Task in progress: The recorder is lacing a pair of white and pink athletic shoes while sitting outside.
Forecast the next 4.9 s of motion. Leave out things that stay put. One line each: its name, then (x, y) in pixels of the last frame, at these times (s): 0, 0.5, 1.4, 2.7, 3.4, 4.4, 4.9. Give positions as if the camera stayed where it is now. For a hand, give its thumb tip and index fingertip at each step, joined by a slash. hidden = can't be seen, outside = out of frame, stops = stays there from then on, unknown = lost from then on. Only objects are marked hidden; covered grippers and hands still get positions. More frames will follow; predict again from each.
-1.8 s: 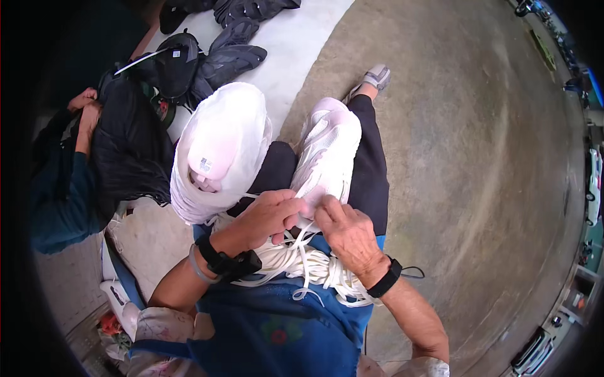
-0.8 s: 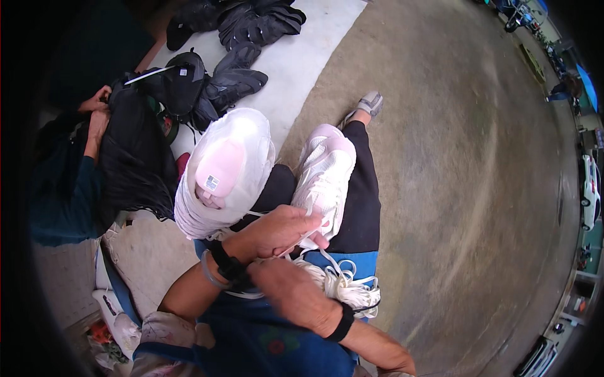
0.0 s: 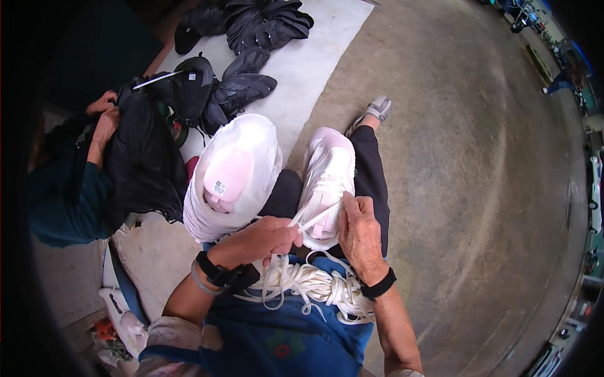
white shoelace: (310, 219) (295, 233) (224, 248) (335, 258) (341, 223) (314, 215) (304, 247)
left hand: (296, 229)/(297, 244) (268, 254)/(272, 254) (151, 250)/(203, 264) (323, 224)/(332, 237) (353, 267)/(346, 266) (118, 194)/(137, 205) (99, 207)/(103, 186)
right hand: (344, 215)/(347, 197) (358, 234)/(360, 224) (300, 228)/(298, 191) (403, 345)/(393, 323) (353, 236)/(348, 210) (555, 256)/(546, 249) (552, 264)/(549, 255)

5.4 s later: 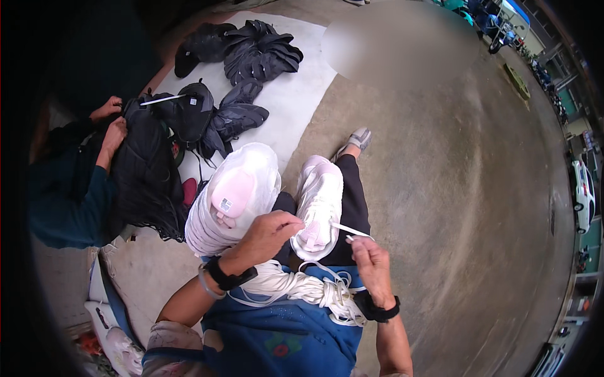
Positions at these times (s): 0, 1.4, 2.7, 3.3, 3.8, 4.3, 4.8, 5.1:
white shoelace: (336, 225) (320, 223) (299, 229) (326, 217) (324, 221) stops
left hand: (298, 226)/(300, 226) (300, 230)/(300, 227) (276, 205)/(275, 204) (308, 224)/(306, 224) (310, 223)/(308, 221) (313, 227)/(314, 223) stops
right hand: (355, 242)/(348, 242) (325, 244)/(320, 253) (329, 246)/(323, 255) (328, 246)/(320, 255) stops

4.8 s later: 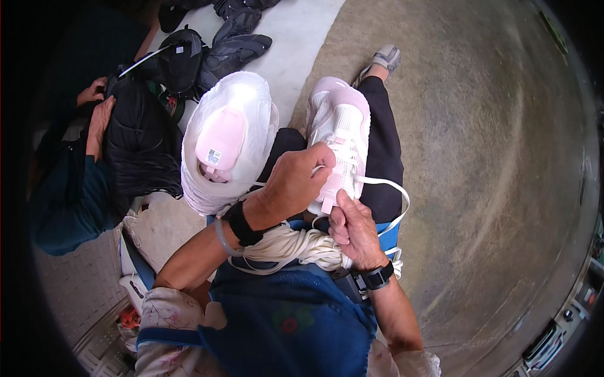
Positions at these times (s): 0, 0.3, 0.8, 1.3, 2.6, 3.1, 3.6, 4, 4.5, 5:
white shoelace: (342, 158) (341, 161) (326, 163) (332, 159) (363, 189) (373, 196) (366, 175) (345, 162) (356, 179) (349, 161)
left hand: (327, 167)/(326, 161) (328, 172)/(327, 163) (323, 193)/(333, 195) (329, 162)/(341, 161) (400, 249)/(405, 259) (386, 292)/(375, 294) (327, 186)/(339, 188) (326, 185)/(337, 174) (328, 172)/(343, 168) (330, 154)/(345, 156)
right hand: (343, 193)/(337, 208) (342, 193)/(335, 205) (346, 195)/(335, 205) (355, 178)/(356, 171) (434, 234)/(417, 235) (388, 214)/(387, 214) (391, 199)/(392, 195) (352, 183)/(354, 169) (373, 174)/(369, 168) (361, 171)/(361, 168)

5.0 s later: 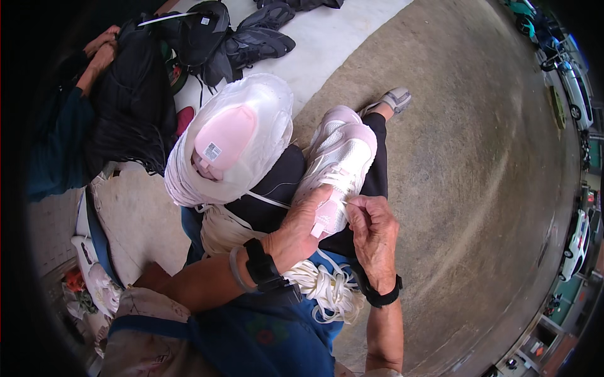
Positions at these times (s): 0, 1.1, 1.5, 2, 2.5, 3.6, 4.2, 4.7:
white and pink shoe upper: (340, 175) (338, 174) (338, 173) (337, 168) (340, 165) (319, 184) (334, 182) (334, 182)
white shoelace: (343, 193) (335, 182) (332, 183) (330, 180) (335, 174) (318, 227) (319, 194) (323, 189)
left hand: (331, 184)/(341, 187) (319, 220)/(326, 200) (326, 204)/(335, 203) (327, 206)/(338, 205) (322, 231)/(344, 219) (283, 222)/(284, 220) (220, 163)/(222, 188) (159, 131)/(170, 137)
right hand: (354, 207)/(354, 204) (344, 200)/(341, 188) (335, 200)/(336, 190) (335, 195)/(336, 192) (335, 193)/(335, 187) (149, 275)/(150, 258) (362, 227)/(373, 210) (373, 223)/(371, 214)

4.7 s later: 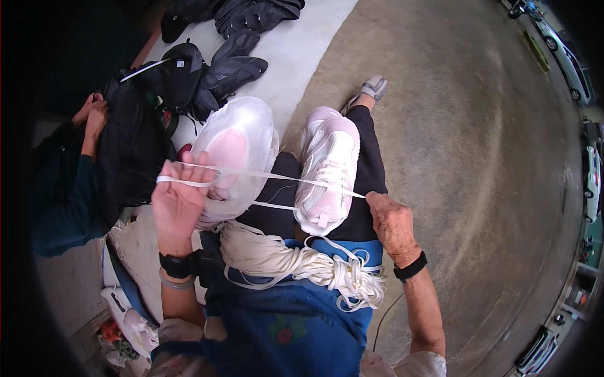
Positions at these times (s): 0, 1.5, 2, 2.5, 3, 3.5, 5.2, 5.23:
white shoelace: (316, 183) (334, 190) (322, 184) stops
left hand: (164, 167)/(175, 170) (304, 184)/(298, 186) (298, 177)/(294, 178) (290, 169)/(295, 161) (293, 190)/(292, 193) (299, 185)/(299, 186) (306, 206)/(306, 181) (307, 205)/(305, 179)
right hand: (374, 205)/(371, 197) (372, 200)/(378, 196) (357, 210)/(352, 202) (370, 193)/(364, 182) (365, 216)/(360, 209) (361, 202)/(358, 195) (344, 209)/(357, 197) (343, 209)/(358, 197)

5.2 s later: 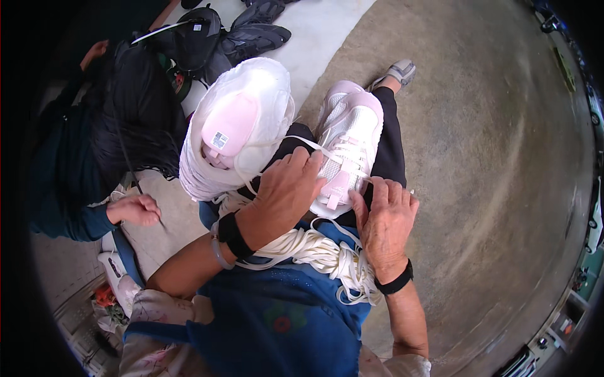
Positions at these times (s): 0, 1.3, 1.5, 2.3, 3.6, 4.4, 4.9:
white shoelace: (336, 159) (346, 154) (351, 159) (340, 170) (344, 174) (337, 168) (338, 175)
left hand: (318, 183)/(320, 155) (323, 171)/(330, 164) (333, 173)/(337, 168) (323, 217)/(326, 198) (299, 181)/(296, 192) (210, 113)/(213, 143) (282, 165)/(283, 162)
right hand: (358, 193)/(376, 182) (355, 191)/(357, 179) (348, 190)/(349, 181) (320, 211)/(322, 201) (428, 190)/(422, 186) (365, 192)/(370, 182) (412, 194)/(413, 182)

